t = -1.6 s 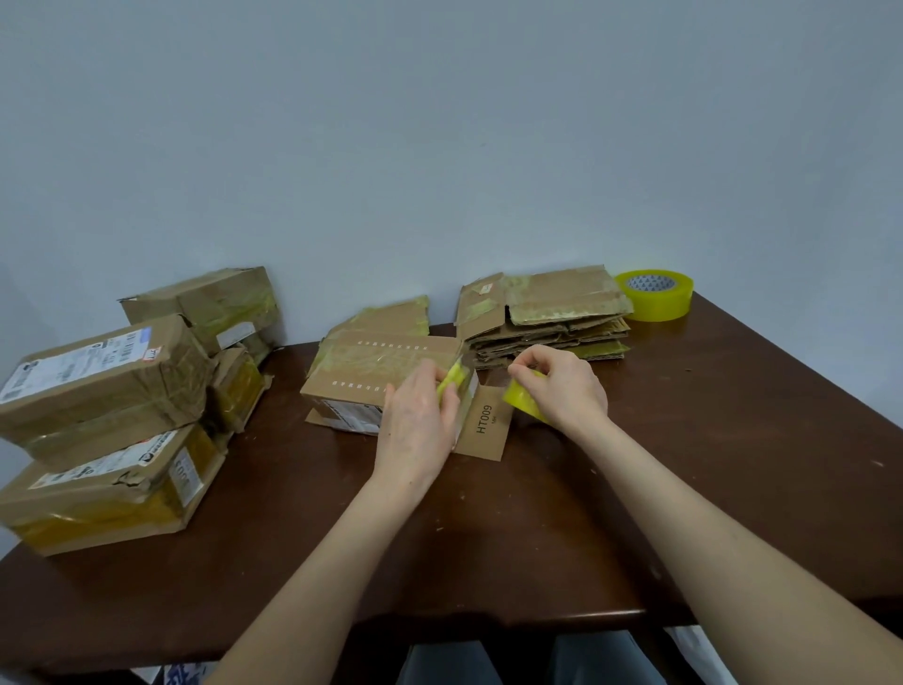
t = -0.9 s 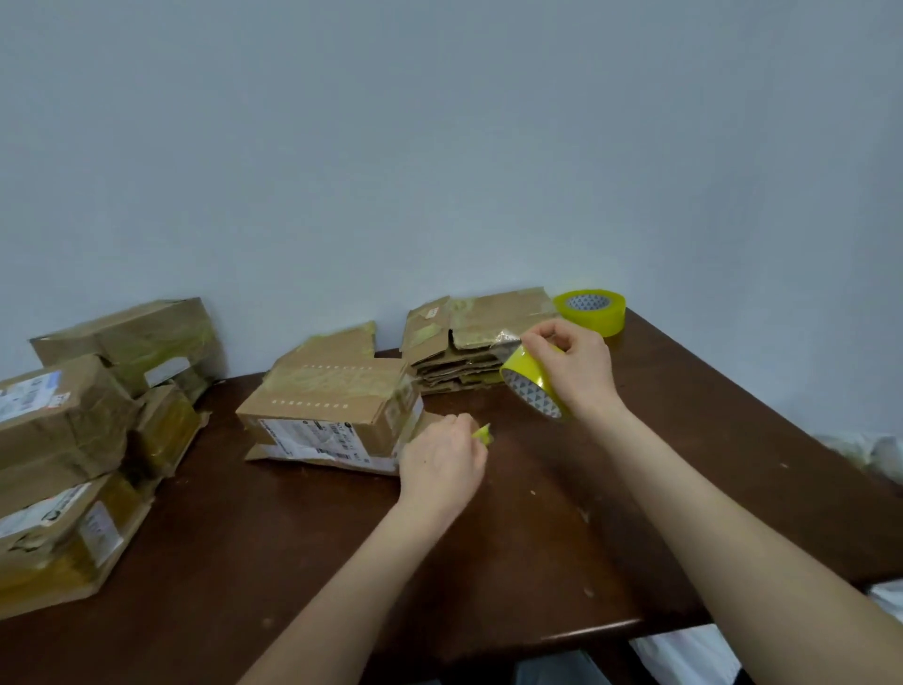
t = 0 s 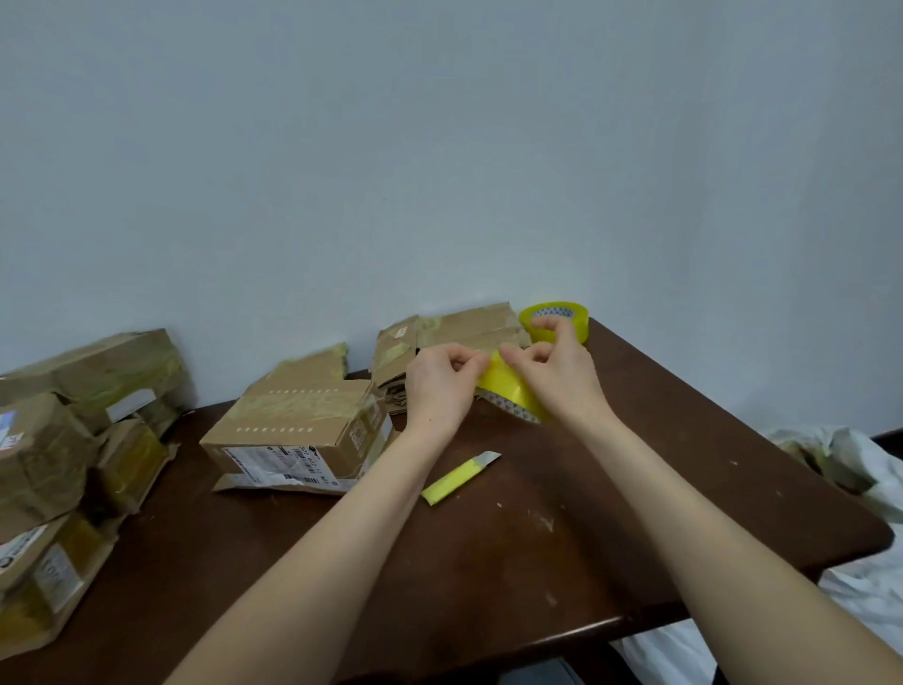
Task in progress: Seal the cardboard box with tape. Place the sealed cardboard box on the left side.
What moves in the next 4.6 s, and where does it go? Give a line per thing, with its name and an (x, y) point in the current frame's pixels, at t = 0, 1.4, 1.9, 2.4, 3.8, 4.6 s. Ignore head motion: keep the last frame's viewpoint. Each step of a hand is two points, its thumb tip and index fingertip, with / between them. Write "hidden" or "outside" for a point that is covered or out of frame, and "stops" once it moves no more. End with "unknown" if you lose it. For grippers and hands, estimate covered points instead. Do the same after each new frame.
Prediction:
long cardboard box with white tape stripe: (298, 436) (301, 455) (299, 462) (294, 464) (198, 392) (166, 413)
thin yellow tape roll: (509, 387) (541, 424) stops
small cardboard box with yellow tape remnants: (303, 370) (303, 370) (303, 370) (303, 370) (314, 398) (316, 299)
left hand: (484, 352)/(485, 364) (265, 415)/(242, 436) (226, 438)/(228, 463) (232, 443)/(234, 473) (243, 423)/(219, 389) (202, 324)/(157, 335)
right hand: (499, 348)/(524, 324) (334, 412)/(382, 385) (312, 422)/(344, 425) (301, 422)/(359, 422) (304, 391)/(330, 390) (360, 318)/(358, 311)

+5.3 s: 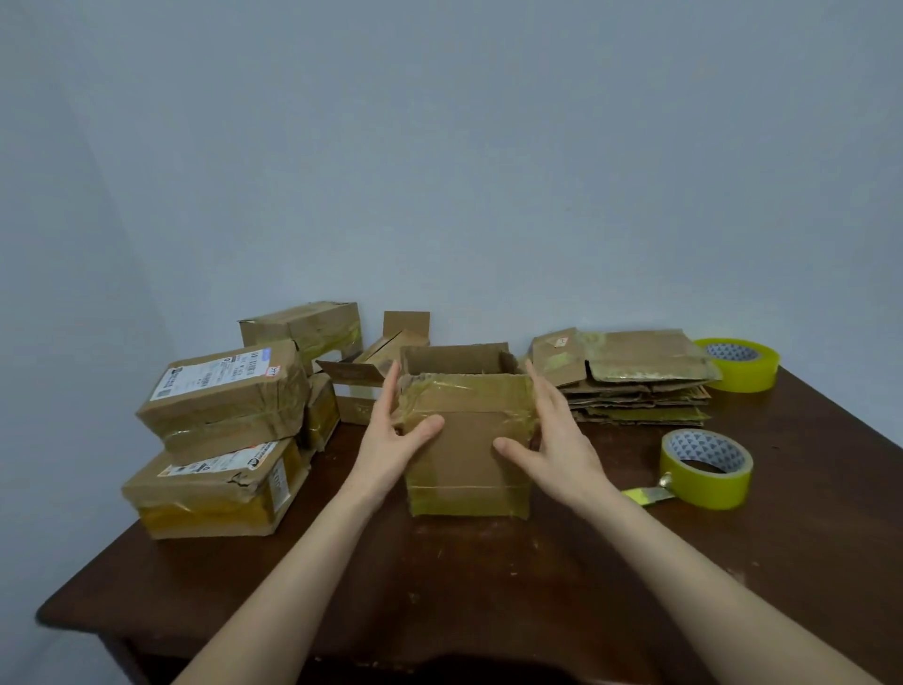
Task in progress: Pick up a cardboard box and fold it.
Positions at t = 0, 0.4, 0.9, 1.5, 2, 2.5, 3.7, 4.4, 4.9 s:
thin yellow tape roll: (705, 469) (705, 469) (705, 469) (705, 469) (705, 469) (705, 469) (705, 469) (651, 424) (651, 414)
yellow utility knife: (645, 496) (645, 496) (645, 496) (645, 496) (645, 496) (645, 496) (645, 496) (622, 442) (593, 415)
small cardboard box with yellow tape remnants: (467, 435) (459, 437) (479, 442) (483, 450) (497, 456) (495, 456) (502, 475) stops
left hand: (447, 415)/(406, 362) (436, 399)/(410, 379) (462, 409)/(416, 352) (454, 396)/(447, 370) (456, 406)/(451, 381) (457, 397)/(451, 383) (515, 436)/(512, 405) (507, 434)/(498, 406) (503, 427)/(500, 404)
right hand: (493, 438)/(526, 359) (485, 409)/(505, 365) (503, 422)/(521, 350) (510, 391)/(497, 381) (483, 432)/(497, 387) (481, 423)/(498, 387) (621, 413)/(618, 399) (652, 396)/(646, 392) (651, 380)/(645, 386)

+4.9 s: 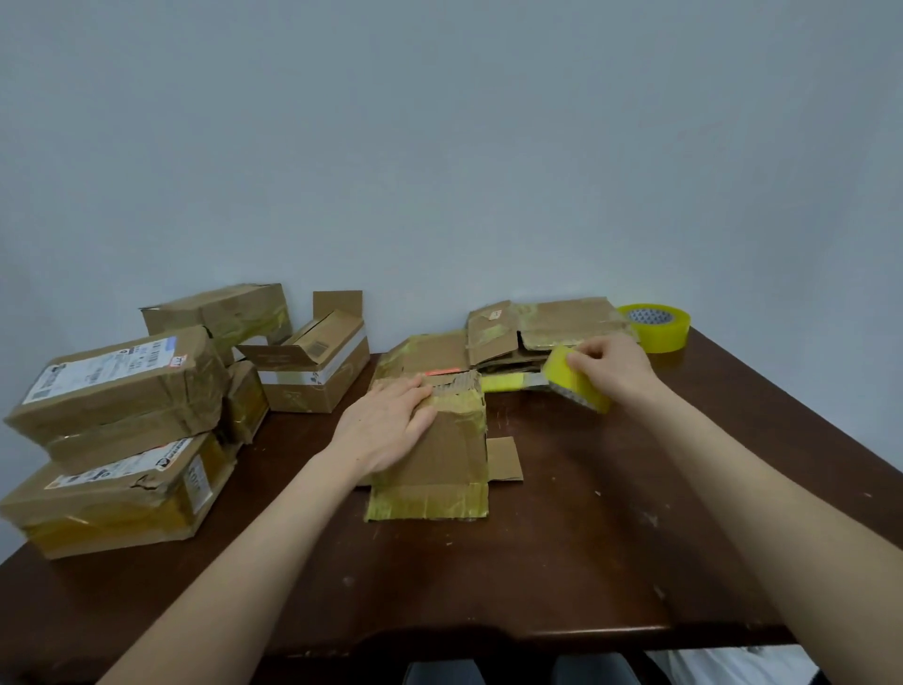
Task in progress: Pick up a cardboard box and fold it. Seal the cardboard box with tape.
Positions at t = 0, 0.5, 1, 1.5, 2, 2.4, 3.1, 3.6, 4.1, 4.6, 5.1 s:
thin yellow tape roll: (578, 379) (577, 377) (586, 359) (503, 348) (431, 336) (403, 303) (436, 365) (422, 370) (440, 367) (505, 357) (481, 359)
yellow utility knife: (512, 381) (543, 398) (556, 362) (308, 435) (307, 489) stops
small cardboard box with yellow tape remnants: (432, 446) (437, 441) (426, 437) (426, 437) (426, 437) (426, 437) (426, 437) (432, 451) (440, 448) (453, 443) (456, 441)
left hand: (434, 402)/(432, 379) (457, 377)/(448, 350) (554, 375)/(536, 365) (315, 444)/(289, 457) (380, 283)/(378, 299) (357, 279)/(363, 300) (339, 358)/(338, 379) (376, 414)/(381, 435) (433, 425)/(409, 365) (433, 420)/(427, 374) (464, 420)/(460, 392)
right hand: (574, 345)/(569, 352) (587, 349)/(584, 350) (603, 328)/(598, 326) (500, 302)/(497, 313) (406, 277)/(417, 304) (403, 314)/(412, 279) (395, 360)/(398, 325) (397, 355)/(423, 349) (428, 357)/(440, 334) (455, 345)/(463, 322) (471, 348)/(485, 335)

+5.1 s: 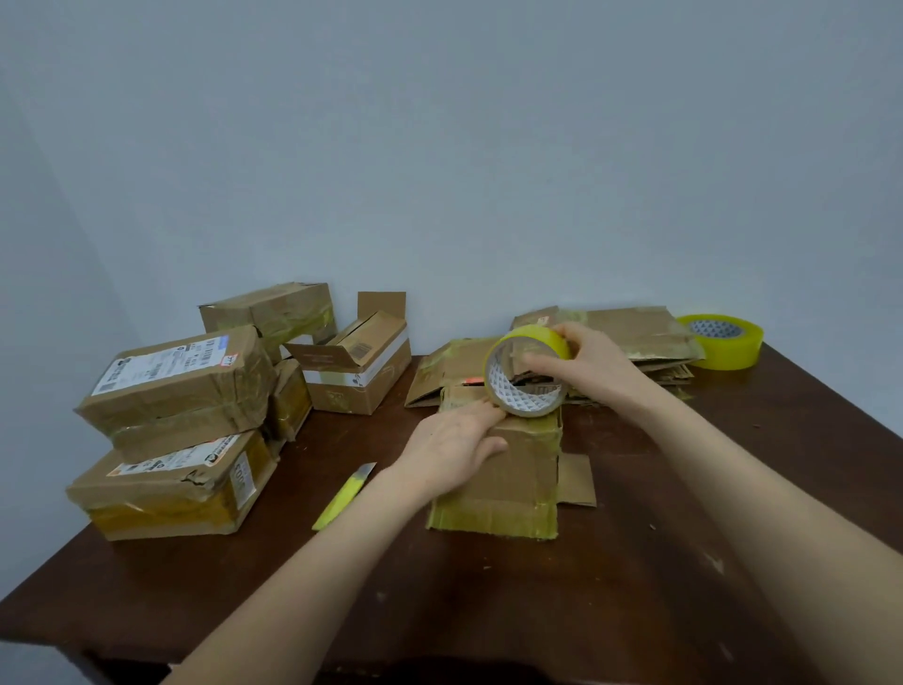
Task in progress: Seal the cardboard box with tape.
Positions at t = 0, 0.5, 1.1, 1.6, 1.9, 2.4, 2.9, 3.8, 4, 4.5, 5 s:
thin yellow tape roll: (528, 371) (536, 371) (557, 376) (586, 358) (613, 410) (599, 419) (599, 435) (616, 465) (611, 463) (591, 468) (596, 466)
yellow utility knife: (344, 496) (344, 496) (344, 496) (344, 496) (344, 496) (344, 496) (344, 496) (344, 496) (344, 496) (352, 455) (361, 411)
small cardboard box with yellow tape remnants: (499, 460) (495, 459) (501, 461) (503, 461) (503, 460) (497, 457) (491, 454) (469, 443) (463, 444) (453, 438) (453, 438)
left hand: (507, 435)/(504, 405) (523, 459)/(499, 382) (536, 442)/(529, 397) (532, 436)/(533, 375) (536, 438)/(530, 378) (470, 406)/(455, 386) (574, 432)/(564, 369) (527, 433)/(529, 386) (521, 432)/(522, 387) (360, 470)/(345, 438) (358, 414)/(353, 410)
right hand: (518, 360)/(533, 347) (535, 361)/(542, 327) (552, 355)/(547, 324) (558, 328)/(563, 308) (593, 372)/(595, 361) (599, 390)/(597, 374) (606, 418)/(604, 386) (602, 414)/(591, 415) (588, 420)/(583, 415) (559, 424)/(554, 412) (558, 419)/(570, 407)

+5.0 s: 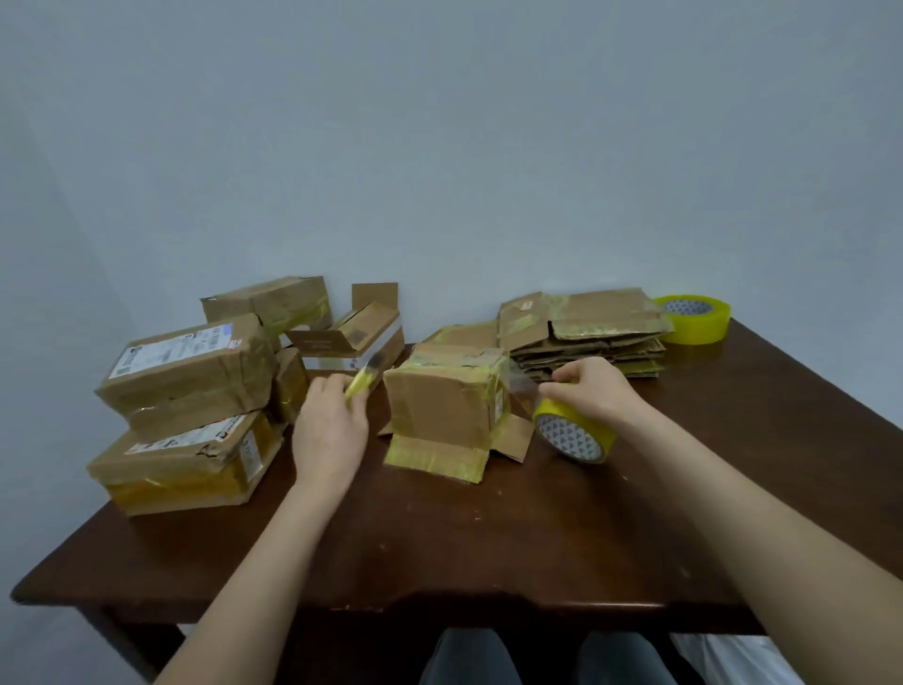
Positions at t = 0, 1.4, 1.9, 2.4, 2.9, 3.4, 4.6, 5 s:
thin yellow tape roll: (574, 428) (566, 420) (566, 424) (568, 422) (592, 429) (621, 388) (686, 412) (686, 412)
yellow utility knife: (360, 383) (501, 392) (507, 395) (515, 394) (510, 390) (566, 436) (538, 463) (538, 463)
left hand: (357, 386)/(352, 384) (505, 391)/(500, 389) (511, 394)/(506, 394) (516, 391)/(514, 395) (504, 394)/(505, 396) (574, 413)/(568, 399) (436, 312)/(436, 306) (434, 364)/(417, 362)
right hand: (539, 387)/(550, 378) (553, 375)/(557, 386) (555, 377)/(558, 387) (561, 377)/(559, 387) (583, 366)/(580, 380) (630, 334)/(621, 343) (600, 370)/(604, 357) (464, 371)/(492, 349)

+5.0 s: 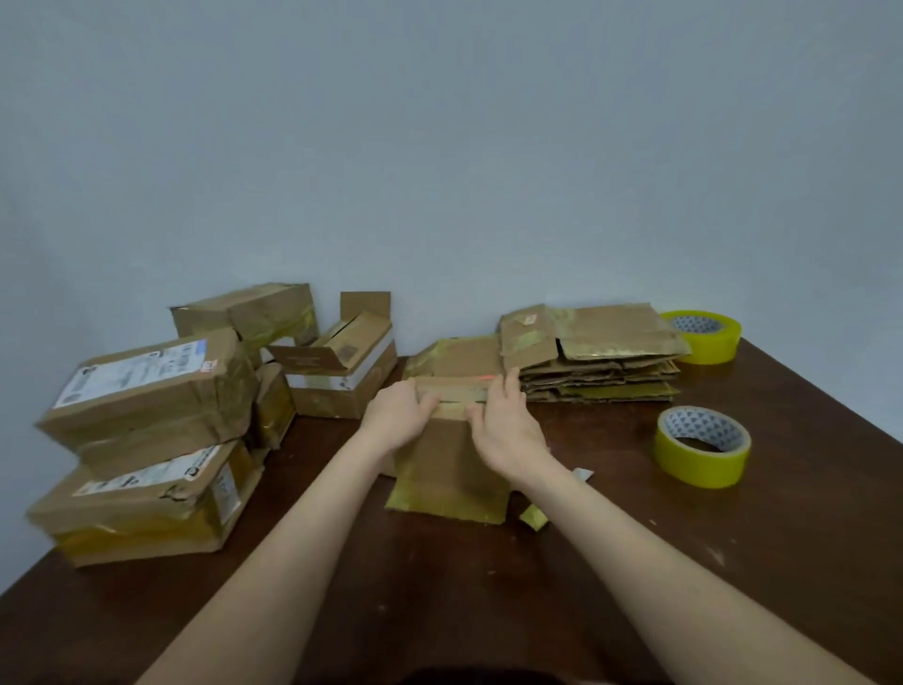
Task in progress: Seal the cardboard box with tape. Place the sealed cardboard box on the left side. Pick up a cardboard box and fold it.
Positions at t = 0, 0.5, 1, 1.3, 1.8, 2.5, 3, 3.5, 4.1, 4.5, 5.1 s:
small cardboard box with yellow tape remnants: (453, 442) (451, 436) (328, 236) (305, 301) (314, 303) stops
small cardboard box with red sticker: (457, 357) (457, 357) (457, 357) (457, 357) (458, 363) (431, 316) (420, 426) (418, 410) (416, 400) (429, 442) (428, 441)
left hand: (436, 388)/(416, 385) (412, 378)/(402, 404) (326, 281)/(306, 227) (326, 338)/(309, 315) (431, 358)/(391, 352) (379, 305)/(376, 302) (416, 427)/(354, 373) (364, 378)/(383, 414) (363, 388)/(389, 430) (397, 406)/(374, 355) (411, 378)/(356, 329)
right hand: (472, 399)/(501, 373) (480, 381)/(496, 376) (382, 279)/(385, 253) (361, 335)/(342, 320) (504, 328)/(498, 321) (513, 327)/(520, 320) (463, 416)/(473, 364) (479, 383)/(461, 386) (460, 442)/(456, 340) (455, 430)/(486, 351) (458, 409)/(489, 351)

